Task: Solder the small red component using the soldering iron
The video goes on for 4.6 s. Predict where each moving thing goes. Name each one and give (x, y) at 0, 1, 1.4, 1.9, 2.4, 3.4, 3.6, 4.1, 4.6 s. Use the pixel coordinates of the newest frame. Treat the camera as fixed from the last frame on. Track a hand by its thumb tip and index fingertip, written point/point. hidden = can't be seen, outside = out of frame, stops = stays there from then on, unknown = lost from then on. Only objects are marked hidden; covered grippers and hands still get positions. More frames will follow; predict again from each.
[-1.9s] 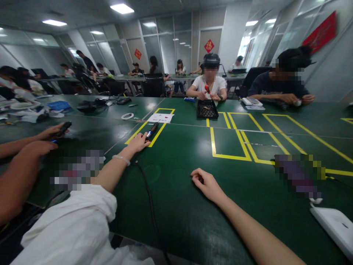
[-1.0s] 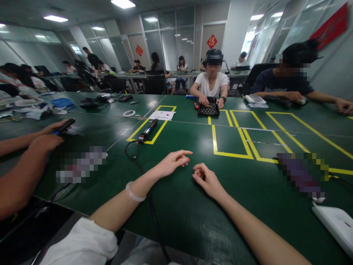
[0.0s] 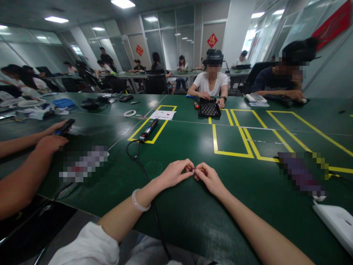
black and blue corded soldering tool: (149, 130) (150, 129) (150, 130) (158, 141) (189, 156) (193, 157) (193, 155) (164, 139) (152, 129)
left hand: (194, 175)/(195, 169) (149, 143)/(147, 132) (146, 143)/(146, 135) (160, 156)/(157, 145) (187, 179)/(188, 159) (193, 176)/(192, 159) (189, 174)/(190, 157) (164, 150)/(162, 139) (150, 138)/(146, 131)
right hand: (196, 170)/(197, 173) (193, 173)/(193, 173) (192, 174)/(193, 174) (192, 174)/(193, 174) (194, 174)/(196, 174) (194, 177)/(191, 173) stops

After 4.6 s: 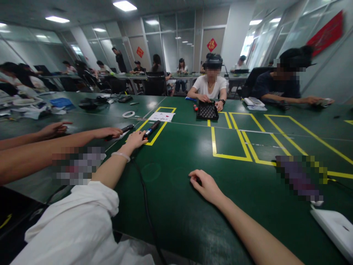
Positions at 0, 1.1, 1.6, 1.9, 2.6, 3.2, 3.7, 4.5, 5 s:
black and blue corded soldering tool: (151, 130) (149, 131) (149, 131) (149, 131) (149, 131) (152, 132) (171, 147) (195, 162) (194, 157)
left hand: (149, 139)/(145, 133) (191, 181)/(194, 174) (192, 177)/(194, 173) (192, 178)/(192, 174) (159, 145)/(159, 136) (150, 146)/(148, 137) (169, 164)/(167, 153) (189, 186)/(193, 165) (191, 177)/(192, 160)

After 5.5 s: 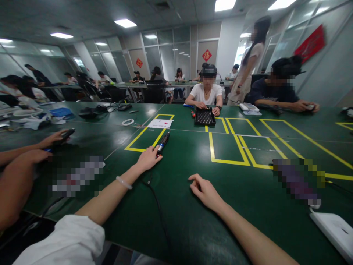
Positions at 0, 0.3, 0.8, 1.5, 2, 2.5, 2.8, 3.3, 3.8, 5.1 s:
black and blue corded soldering tool: (162, 145) (152, 137) (150, 138) (148, 140) (148, 140) (148, 140) (148, 140) (150, 139) (151, 138) (189, 167)
left hand: (162, 156)/(160, 147) (151, 148)/(148, 141) (148, 146)/(146, 144) (189, 188)/(194, 182) (189, 188)/(195, 178) (191, 188)/(191, 183) (190, 185)/(190, 185) (153, 148)/(149, 138) (150, 150)/(147, 144) (189, 193)/(188, 173)
right hand: (192, 186)/(189, 182) (192, 187)/(189, 183) (192, 187)/(189, 184) (188, 192)/(188, 186) (187, 193)/(188, 190) (191, 183)/(191, 188) (189, 186)/(191, 185) (188, 189)/(189, 187) (188, 189)/(189, 188) (191, 189)/(192, 186)

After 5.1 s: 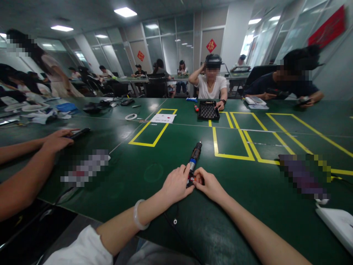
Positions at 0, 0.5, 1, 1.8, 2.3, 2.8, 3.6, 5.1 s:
black and blue corded soldering tool: (193, 160) (193, 160) (182, 148) (155, 133) (153, 134) (153, 134) (153, 134) (169, 145)
small red component: (193, 179) hidden hidden hidden (176, 153) (191, 181) (193, 176) (191, 178)
left hand: (192, 185)/(191, 167) (193, 181)/(192, 163) (180, 163)/(178, 150) (153, 143)/(149, 137) (175, 149)/(176, 150) (194, 178)/(196, 173) (193, 178)/(193, 176) (169, 160)/(167, 151)

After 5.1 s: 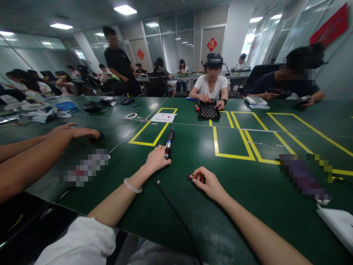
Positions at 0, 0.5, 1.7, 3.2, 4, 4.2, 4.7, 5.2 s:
black and blue corded soldering tool: (169, 144) (192, 161) (189, 156) (151, 134) stops
small red component: (191, 177) (193, 178) hidden (172, 152) (193, 176) (194, 177) (192, 176) (190, 179)
left hand: (169, 160)/(166, 150) (188, 185)/(189, 167) (188, 172)/(186, 156) (174, 148)/(175, 149) (194, 181)/(195, 174) (194, 179)/(196, 176) (182, 163)/(184, 161) (147, 147)/(148, 137)
right hand: (194, 180)/(193, 178) (198, 180)/(196, 178) (197, 178)/(193, 177) (194, 179)/(198, 185) (195, 176)/(194, 178) (196, 173)/(197, 184) (193, 178)/(194, 178) (191, 181)/(192, 180)

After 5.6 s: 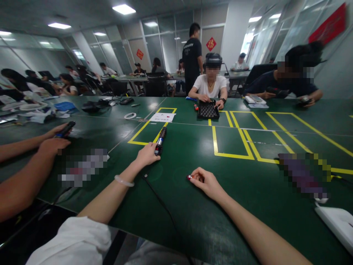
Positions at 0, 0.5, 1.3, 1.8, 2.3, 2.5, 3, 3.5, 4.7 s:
black and blue corded soldering tool: (161, 141) (187, 160) (192, 161) (180, 150) (153, 132) (152, 131) stops
small red component: (189, 177) (190, 176) (193, 179) hidden hidden hidden (171, 150) (192, 176) (191, 174)
left hand: (160, 157)/(158, 146) (182, 184)/(185, 164) (192, 181)/(189, 166) (179, 165)/(177, 152) (153, 141)/(150, 135) (150, 141)/(148, 136) (172, 144)/(173, 145) (194, 174)/(195, 171) (187, 169)/(188, 167)

